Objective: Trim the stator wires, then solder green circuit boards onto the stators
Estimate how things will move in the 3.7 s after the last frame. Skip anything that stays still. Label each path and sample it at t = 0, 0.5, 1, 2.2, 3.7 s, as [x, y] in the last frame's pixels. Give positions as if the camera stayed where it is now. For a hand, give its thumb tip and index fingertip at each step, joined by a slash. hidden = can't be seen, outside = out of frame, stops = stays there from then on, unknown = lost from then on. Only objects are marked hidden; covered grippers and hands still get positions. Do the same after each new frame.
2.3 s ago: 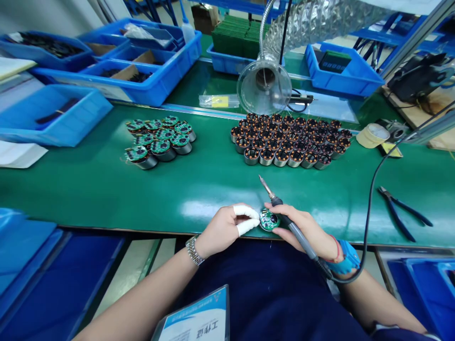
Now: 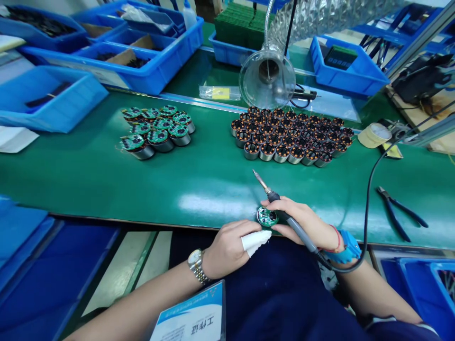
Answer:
grey soldering iron: [290, 221] [289, 227] [278, 228] [320, 213] [322, 214]
left hand: [260, 239]/[266, 235] [260, 226]/[258, 230] [261, 222]/[260, 225] [256, 217]/[255, 220] [257, 216]/[255, 220]
right hand: [275, 227]/[266, 211] [269, 232]/[267, 213] [263, 221]/[253, 217] [293, 219]/[280, 214] [292, 218]/[281, 214]

